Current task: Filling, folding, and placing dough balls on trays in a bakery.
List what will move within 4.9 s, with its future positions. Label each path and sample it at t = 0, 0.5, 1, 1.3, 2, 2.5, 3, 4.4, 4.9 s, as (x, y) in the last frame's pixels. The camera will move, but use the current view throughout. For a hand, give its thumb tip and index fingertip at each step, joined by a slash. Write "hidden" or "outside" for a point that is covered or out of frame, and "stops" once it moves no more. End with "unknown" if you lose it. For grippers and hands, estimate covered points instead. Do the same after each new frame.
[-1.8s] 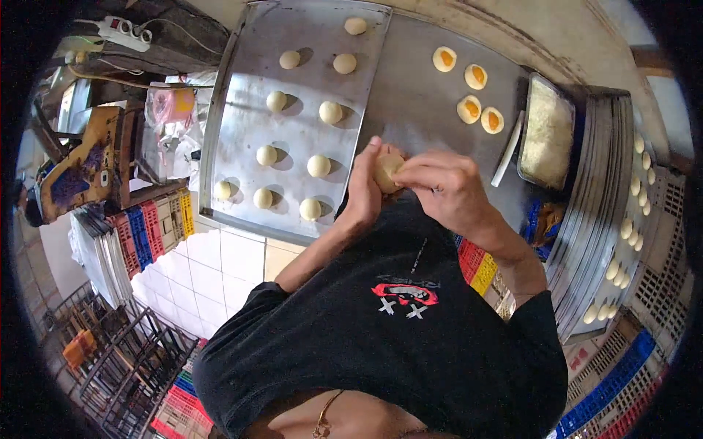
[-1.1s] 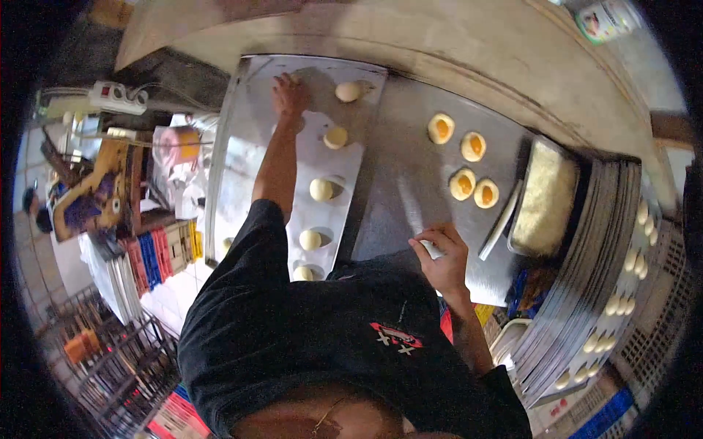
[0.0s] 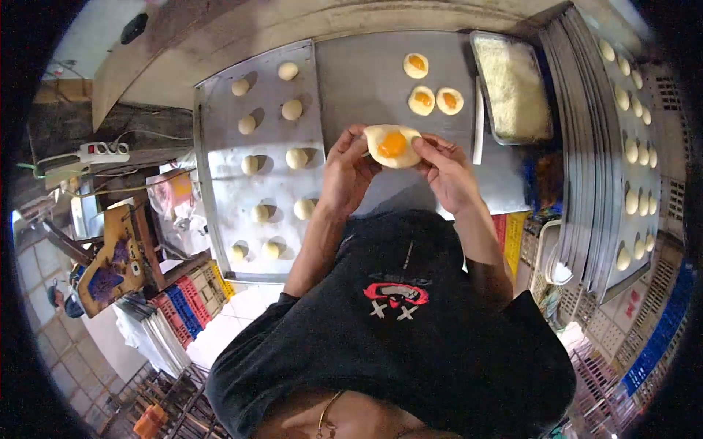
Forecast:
dough piece with orange filling: (392, 145) (402, 161) (376, 178) (402, 225) (394, 210) (375, 222) (352, 220) hidden (222, 217)
left hand: (365, 134)/(371, 127) (392, 207)/(360, 153) (319, 179)/(340, 157) (409, 254)/(402, 191) (390, 217)/(388, 193) (378, 209)/(380, 197) (322, 197)/(360, 179) (237, 208)/(231, 210) (242, 174)/(221, 171)
right hand: (423, 138)/(412, 137) (403, 183)/(420, 153) (418, 209)/(425, 188) (420, 217)/(426, 183) (410, 216)/(407, 200) (396, 207)/(391, 200) (364, 219)/(371, 213) (401, 179)/(404, 170) (470, 102)/(470, 97)

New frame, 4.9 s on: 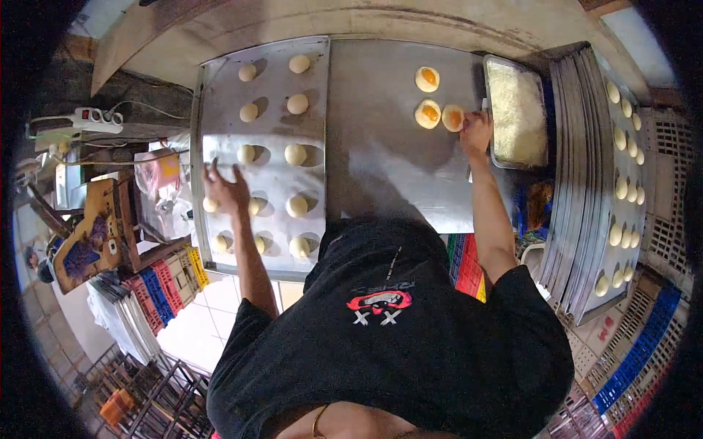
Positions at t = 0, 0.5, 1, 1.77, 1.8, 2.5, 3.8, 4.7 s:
dough piece with orange filling: (454, 117) (440, 132) (419, 175) (421, 221) (419, 219) (410, 234) (368, 240) (300, 184)
left hand: (235, 164)/(214, 159) (396, 125)/(430, 134) (396, 175)/(406, 149) (416, 234)/(422, 180) (415, 229)/(421, 180) (399, 225)/(407, 212) (357, 185)/(388, 215) (307, 182)/(298, 174)
right hand: (470, 120)/(470, 115) (471, 133)/(467, 126) (426, 191)/(448, 157) (439, 214)/(443, 198) (439, 215)/(443, 200) (424, 228)/(425, 216) (386, 243)/(376, 234) (353, 202)/(354, 196)

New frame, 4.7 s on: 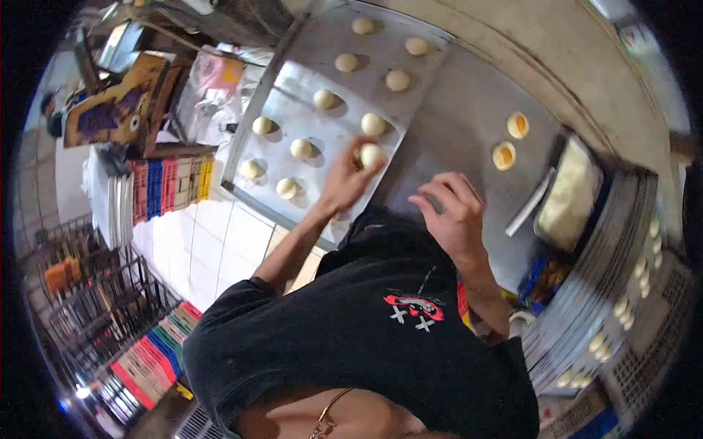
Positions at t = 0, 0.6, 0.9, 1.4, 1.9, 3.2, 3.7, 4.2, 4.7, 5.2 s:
dough piece with orange filling: (371, 156) (301, 100) (280, 85) stops
dough piece with orange filling: (504, 155) (504, 155) (500, 152) (497, 160) (486, 217) (502, 249) (484, 271) (452, 250) (433, 255) (427, 253)
left hand: (377, 158)/(371, 145) (296, 81)/(267, 74) (386, 107)/(378, 90) (475, 149)/(493, 157) (448, 191)/(475, 178) (473, 246)/(500, 210) (464, 240)/(497, 237) (438, 212)/(467, 219) (443, 211)/(442, 243) (431, 206)/(442, 232)
right hand: (419, 201)/(424, 196) (509, 176)/(512, 173) (508, 163)/(509, 154) (488, 174)/(501, 164) (473, 231)/(493, 214) (492, 250)/(516, 221) (479, 259)/(493, 253) (455, 257)/(467, 253) (440, 269)/(438, 264) (437, 269)/(437, 262)

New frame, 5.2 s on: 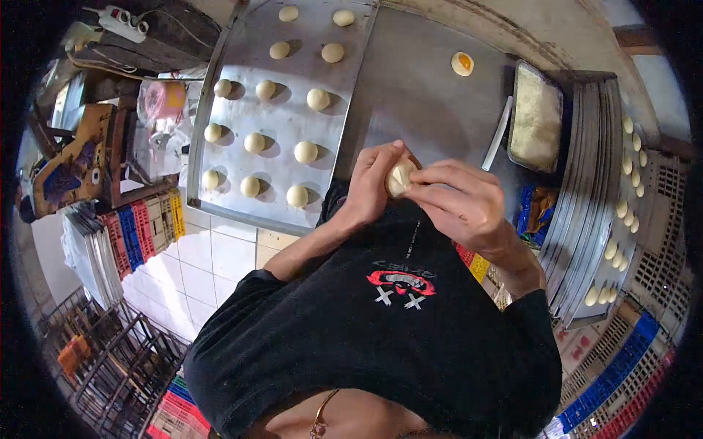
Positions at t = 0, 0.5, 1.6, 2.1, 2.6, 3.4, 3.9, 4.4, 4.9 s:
dough piece with orange filling: (401, 178) (371, 150) (239, 49) stops
dough piece with orange filling: (462, 64) (462, 64) (459, 68) (440, 79) (440, 102) (475, 126) (470, 141) (458, 157) (445, 156)
left hand: (392, 139)/(412, 165) (362, 121)/(388, 136) (287, 48)/(262, 38) (403, 71)/(433, 79) (419, 116)/(418, 91) (454, 144)/(452, 97) (447, 160)/(460, 116) (440, 153)/(460, 131) (432, 163)/(446, 128)
right hand: (419, 198)/(415, 187) (396, 154)/(390, 147) (474, 77)/(477, 69) (459, 86)/(456, 80) (438, 142)/(461, 102) (469, 138)/(477, 119) (468, 152)/(475, 130) (456, 159)/(462, 146) (453, 170)/(453, 153)

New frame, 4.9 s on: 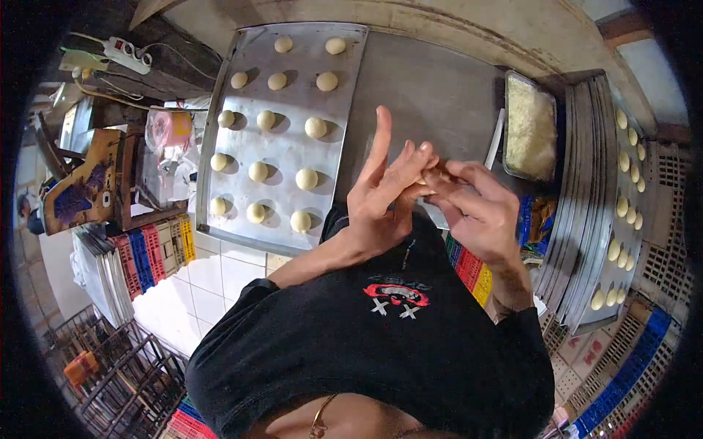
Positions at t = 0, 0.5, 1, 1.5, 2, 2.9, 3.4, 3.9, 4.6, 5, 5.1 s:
dough piece with orange filling: (423, 180) (402, 199) (390, 205) (364, 183) (284, 80) (252, 42) (252, 42) (252, 42) hidden hidden hidden
metal tray with fifteen dough balls: (624, 209) (624, 209) (624, 209) (624, 209) (624, 209) (624, 209) (624, 209) (614, 208) (624, 236) (576, 325) (548, 360)
left hand: (420, 185)/(427, 151) (389, 153)/(417, 178) (381, 157)/(417, 195) (363, 148)/(386, 185) (298, 86)/(284, 78) (258, 63)/(237, 51) (305, 78)/(283, 60) (508, 250)/(523, 233) (625, 149)/(617, 140) (583, 217)/(584, 202) (556, 265)/(560, 253)
right hand: (439, 191)/(436, 174) (410, 219)/(417, 206) (415, 211)/(410, 201) (395, 196)/(383, 191) (376, 154)/(380, 143) (404, 150)/(407, 141) (474, 200)/(479, 200) (589, 312)/(582, 315) (605, 327)/(598, 333) (506, 402)/(506, 403) (479, 424)/(478, 422)

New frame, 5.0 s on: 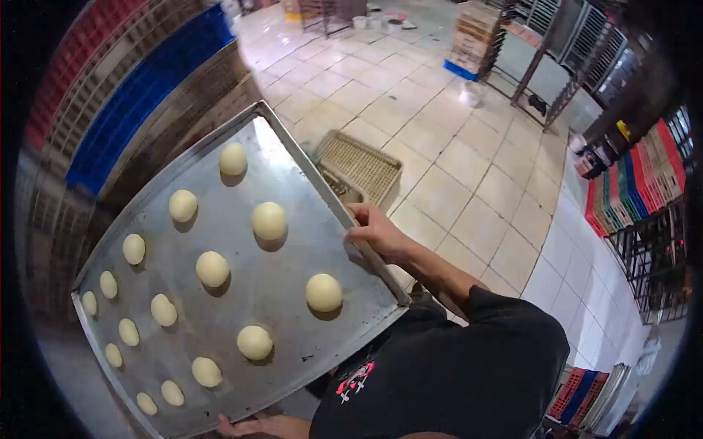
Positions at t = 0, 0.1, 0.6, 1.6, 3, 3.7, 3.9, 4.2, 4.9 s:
metal tray with fifteen dough balls: (214, 280) (259, 247) (434, 141) (557, 130) (543, 102) stops
left hand: (215, 411)/(206, 400) (246, 385)/(234, 370) (403, 198)/(397, 184) (530, 95)/(533, 98) (508, 77)/(508, 80) outside outside outside outside
right hand: (344, 239)/(346, 230) (402, 199)/(401, 195) (546, 174)/(539, 185) (596, 170)/(587, 174) (545, 102)/(540, 104) (539, 77)/(538, 79) (539, 75)/(538, 75) (550, 52)/(549, 53) (544, 2)/outside

